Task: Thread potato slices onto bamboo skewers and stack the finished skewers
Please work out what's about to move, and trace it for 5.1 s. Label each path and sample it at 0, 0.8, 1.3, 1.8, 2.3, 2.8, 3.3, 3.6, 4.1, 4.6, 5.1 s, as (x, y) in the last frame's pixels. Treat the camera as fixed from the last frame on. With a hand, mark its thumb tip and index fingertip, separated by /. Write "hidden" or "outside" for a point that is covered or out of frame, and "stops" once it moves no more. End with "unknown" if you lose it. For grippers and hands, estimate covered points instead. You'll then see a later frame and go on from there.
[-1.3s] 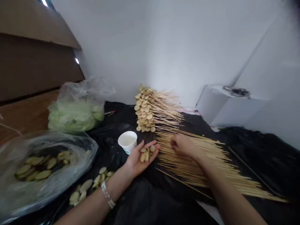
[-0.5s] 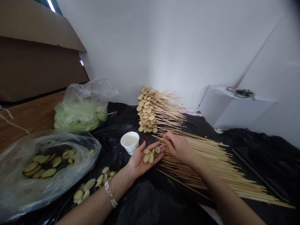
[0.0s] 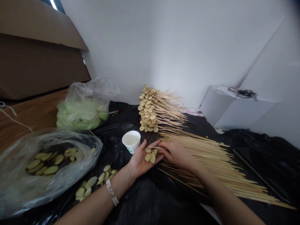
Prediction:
bamboo skewer: (172, 151) (179, 146) (180, 147) (181, 144) (183, 140) (183, 141) (183, 141) (183, 142) (182, 143) stops
round potato slice: (155, 151) (157, 147) (155, 145) (155, 145) (154, 145) (155, 145) (154, 144) (154, 145) stops
left hand: (148, 141)/(160, 141) (155, 146)/(156, 145) (155, 147)/(155, 144) (155, 146)/(155, 143) (155, 146)/(154, 143) (154, 146)/(154, 144) (154, 146)/(154, 143) (155, 145)/(154, 144) (157, 145)/(156, 147) stops
right hand: (161, 151)/(157, 151) (166, 139)/(165, 145) (166, 144)/(161, 145) (168, 142)/(163, 143) (169, 141)/(166, 142) (169, 143)/(165, 144) (169, 143)/(165, 145) (170, 143)/(166, 146) (168, 144)/(166, 147) (168, 144)/(166, 149) (167, 146)/(165, 149)

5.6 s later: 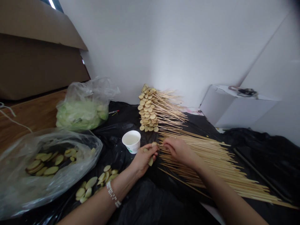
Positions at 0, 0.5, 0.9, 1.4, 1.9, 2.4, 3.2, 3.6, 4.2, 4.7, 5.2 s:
bamboo skewer: (180, 143) (180, 143) (180, 144) (180, 144) (179, 145) (179, 146) (179, 145) (167, 154) (173, 149) (178, 145) (185, 144)
round potato slice: (155, 145) (154, 144) (154, 145) (154, 146) (155, 146) (156, 146) (160, 136) (151, 153) (158, 146) (162, 139) (167, 142)
wedge-shaped potato slice: hidden hidden hidden hidden hidden hidden hidden hidden (156, 153) (157, 147) (156, 144)
left hand: (160, 145)/(157, 146) (157, 144)/(155, 146) (159, 145)/(157, 147) (159, 145)/(157, 148) (160, 146)/(159, 148) (161, 147)/(160, 149) (149, 140)/(159, 142) (148, 142)/(158, 140) (152, 142)/(158, 144) (155, 147)/(157, 142) (154, 145)/(155, 142)
right hand: (166, 145)/(164, 149) (166, 144)/(166, 148) (166, 144)/(166, 149) (166, 146)/(165, 150) (168, 149)/(165, 151) (166, 147)/(166, 151) (165, 141)/(164, 145) (156, 162)/(158, 161) (161, 148)/(158, 150) (163, 144)/(164, 145) (175, 143)/(170, 145)

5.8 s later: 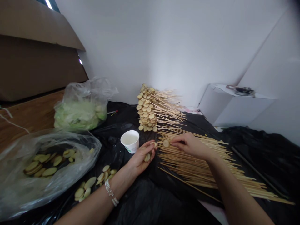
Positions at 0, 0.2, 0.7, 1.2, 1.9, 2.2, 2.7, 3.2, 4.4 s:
left hand: (154, 144)/(154, 141) (154, 144)/(154, 140) (154, 144)/(154, 140) (155, 145)/(154, 141) (157, 144)/(154, 145) (157, 144)/(156, 146) (157, 144)/(156, 146) (158, 145)/(157, 146) (160, 146)/(158, 148)

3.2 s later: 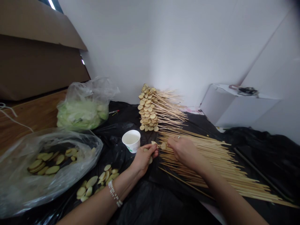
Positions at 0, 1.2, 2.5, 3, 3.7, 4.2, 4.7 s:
bamboo skewer: (180, 145) (180, 147) (179, 148) (178, 147) (169, 153) (168, 152) (173, 151)
round potato slice: (164, 146) (163, 147) (162, 145) (161, 143) (155, 142) (160, 146) (164, 146)
wedge-shaped potato slice: (154, 144) (155, 145) (155, 144) (154, 141) (149, 139) (148, 135) (151, 139)
left hand: (160, 145)/(158, 146) (161, 146)/(159, 148) (158, 144)/(158, 147) (157, 142)/(156, 144) (158, 142)/(157, 144) (162, 144)/(161, 145) (154, 137)/(157, 141)
right hand: (174, 147)/(170, 148) (170, 145)/(170, 149) (170, 145)/(171, 150) (170, 143)/(170, 148) (166, 151)/(168, 157) (165, 149)/(164, 156) (170, 149)/(172, 154)

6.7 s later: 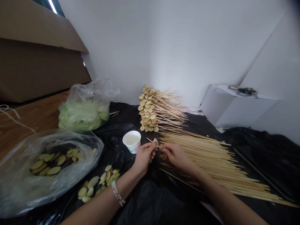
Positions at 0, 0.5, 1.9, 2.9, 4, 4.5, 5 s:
bamboo skewer: (169, 152) (169, 152) (173, 147) (168, 148) (178, 144) (181, 144) (182, 145)
round potato slice: (161, 147) (162, 145) (167, 141) (163, 142) (168, 138) (173, 142) (174, 144)
wedge-shaped potato slice: (156, 142) (157, 143) (161, 137) (157, 137) (162, 133) (166, 139) (167, 142)
small potato slice: hidden hidden (151, 151) (158, 151) (156, 143) (154, 142) (152, 140)
left hand: (157, 141)/(157, 149) (159, 143)/(159, 148) (151, 141)/(159, 143) (150, 139)/(163, 143) (157, 144)/(156, 142) (155, 143)/(154, 141) (152, 142)/(152, 139)
right hand: (162, 149)/(165, 157) (160, 150)/(160, 146) (167, 145)/(164, 136) (163, 149)/(158, 150) (173, 141)/(172, 138) (178, 143)/(179, 150) (180, 145)/(182, 152)

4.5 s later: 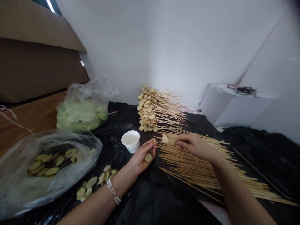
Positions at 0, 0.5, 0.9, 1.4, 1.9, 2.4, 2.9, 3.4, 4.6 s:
round potato slice: (172, 141) (173, 144) (173, 144) (174, 144) (174, 145) (172, 145) (171, 147) stops
wedge-shaped potato slice: (165, 139) (166, 141) (165, 143) (166, 143) (167, 144) (165, 144) stops
right hand: (177, 143)/(178, 150) (179, 145)/(181, 152) (179, 146)/(180, 153) (179, 146)/(181, 152) (180, 147)/(181, 154) (177, 146)/(179, 153) (176, 148)/(178, 155) stops

